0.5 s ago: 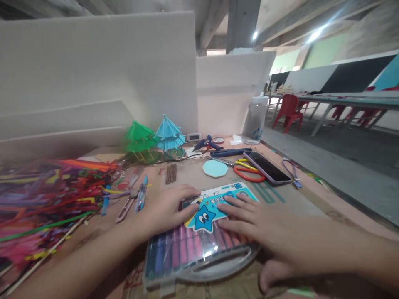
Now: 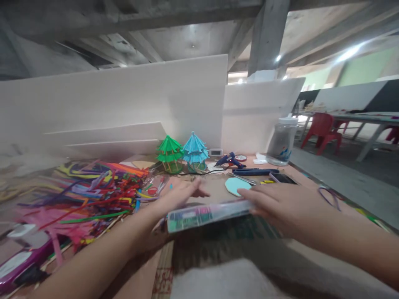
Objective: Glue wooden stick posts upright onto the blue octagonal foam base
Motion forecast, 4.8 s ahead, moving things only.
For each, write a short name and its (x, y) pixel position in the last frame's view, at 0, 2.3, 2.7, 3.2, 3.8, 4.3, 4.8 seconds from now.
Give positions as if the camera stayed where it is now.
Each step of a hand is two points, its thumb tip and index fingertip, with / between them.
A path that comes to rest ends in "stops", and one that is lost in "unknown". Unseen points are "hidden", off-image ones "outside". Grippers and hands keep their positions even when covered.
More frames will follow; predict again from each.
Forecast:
clear plastic marker case: (211, 216) (153, 153) (119, 166) (122, 167) (125, 167) stops
blue octagonal foam base: (238, 186) (238, 186) (238, 186) (238, 186) (236, 185) (237, 185) (225, 217)
left hand: (200, 176)/(209, 196) (111, 152)/(115, 142) (95, 165)/(95, 167) (127, 170)/(133, 164) (194, 185)/(194, 187) (248, 214)/(244, 192) (234, 268)/(233, 231)
right hand: (255, 209)/(236, 198) (204, 183)/(198, 159) (208, 237)/(202, 238) (212, 245)/(210, 251) (246, 192)/(244, 190) (232, 167)/(235, 160) (232, 161)/(233, 159)

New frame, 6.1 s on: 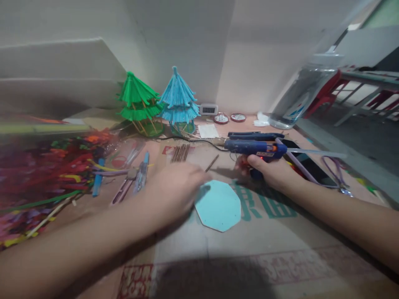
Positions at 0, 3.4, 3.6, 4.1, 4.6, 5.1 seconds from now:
brown wooden stick post: (212, 164) (200, 155) (200, 156) (205, 155) stops
left hand: (206, 188)/(211, 187) (198, 156)/(206, 155) stops

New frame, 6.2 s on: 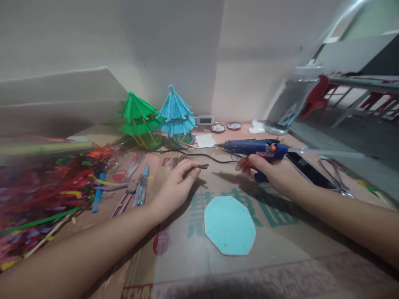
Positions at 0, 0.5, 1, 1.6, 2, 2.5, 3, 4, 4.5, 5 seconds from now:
blue octagonal foam base: (230, 225) (230, 225) (230, 225) (230, 225) (230, 225) (225, 211) stops
dark blue hot glue gun: (257, 149) (226, 118) (218, 132) stops
brown wooden stick post: (201, 166) (204, 170) (208, 169) (200, 170) (236, 161) (231, 173) (225, 175) stops
left hand: (199, 169)/(205, 169) (202, 171)/(211, 171) (201, 171)/(208, 163) (198, 175)/(199, 167) (216, 203)/(206, 202) (217, 237)/(220, 231) (212, 240)/(220, 235) (213, 244)/(226, 230) (213, 242)/(225, 231) (211, 242)/(222, 233)
right hand: (247, 155)/(240, 170) (224, 124)/(225, 124) (230, 138)/(232, 136) (205, 181)/(202, 177) (226, 167)/(223, 169) (223, 176)/(224, 180) (219, 179)/(220, 183) (217, 181)/(219, 185) stops

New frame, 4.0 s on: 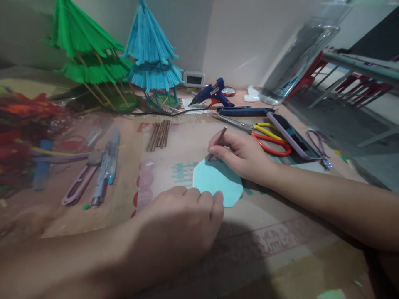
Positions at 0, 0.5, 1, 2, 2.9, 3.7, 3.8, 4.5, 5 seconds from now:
brown wooden stick post: (217, 144) (216, 144) (216, 145) (216, 147) (212, 148) (211, 149) (211, 148) (212, 148) (210, 152)
left hand: (202, 214)/(216, 199) (202, 213)/(214, 201) (199, 212)/(211, 202) (191, 183)/(189, 189) (177, 116)/(175, 109) (160, 107)/(162, 108) (161, 109)/(163, 109) unknown
right hand: (209, 149)/(211, 154) (208, 149)/(210, 154) (207, 150)/(209, 153) (230, 121)/(221, 119) (219, 132)/(211, 128) (214, 138)/(206, 138) (214, 141)/(207, 140) (213, 144)/(206, 143) (212, 148)/(206, 152)

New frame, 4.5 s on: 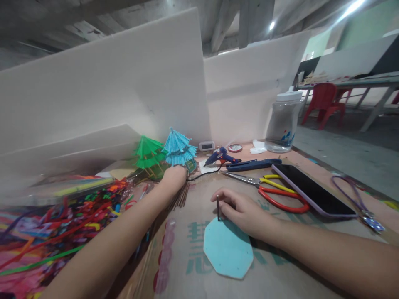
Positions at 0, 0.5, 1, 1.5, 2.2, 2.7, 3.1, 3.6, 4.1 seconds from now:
blue octagonal foam base: (228, 247) (228, 247) (228, 247) (228, 247) (228, 247) (215, 238) (228, 234) (235, 241) (235, 242)
brown wooden stick post: (218, 208) (217, 211) (217, 214) (218, 219) (218, 227) (219, 229) (219, 230) (218, 208) (223, 200)
right hand: (217, 204)/(213, 203) (217, 208)/(214, 212) (217, 209)/(214, 213) (217, 212)/(213, 216) (217, 207)/(213, 211) (213, 287)/(200, 252) (216, 277)/(218, 276) (215, 203)/(215, 204) (219, 192)/(222, 198)

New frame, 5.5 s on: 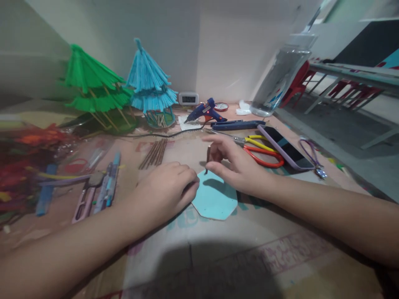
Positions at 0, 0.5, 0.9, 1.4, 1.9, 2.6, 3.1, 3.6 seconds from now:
left hand: (196, 185)/(192, 188) (196, 184)/(193, 188) (195, 184)/(193, 187) (195, 185)/(192, 189) (195, 184)/(192, 188) (207, 204)/(206, 193) (166, 155)/(152, 148) (159, 155)/(155, 155)
right hand: (206, 163)/(203, 143) (214, 162)/(206, 139) (202, 166)/(202, 162) (203, 163)/(209, 166) (206, 163)/(205, 153) (204, 163)/(206, 161) (220, 131)/(212, 136) (217, 134)/(211, 138)

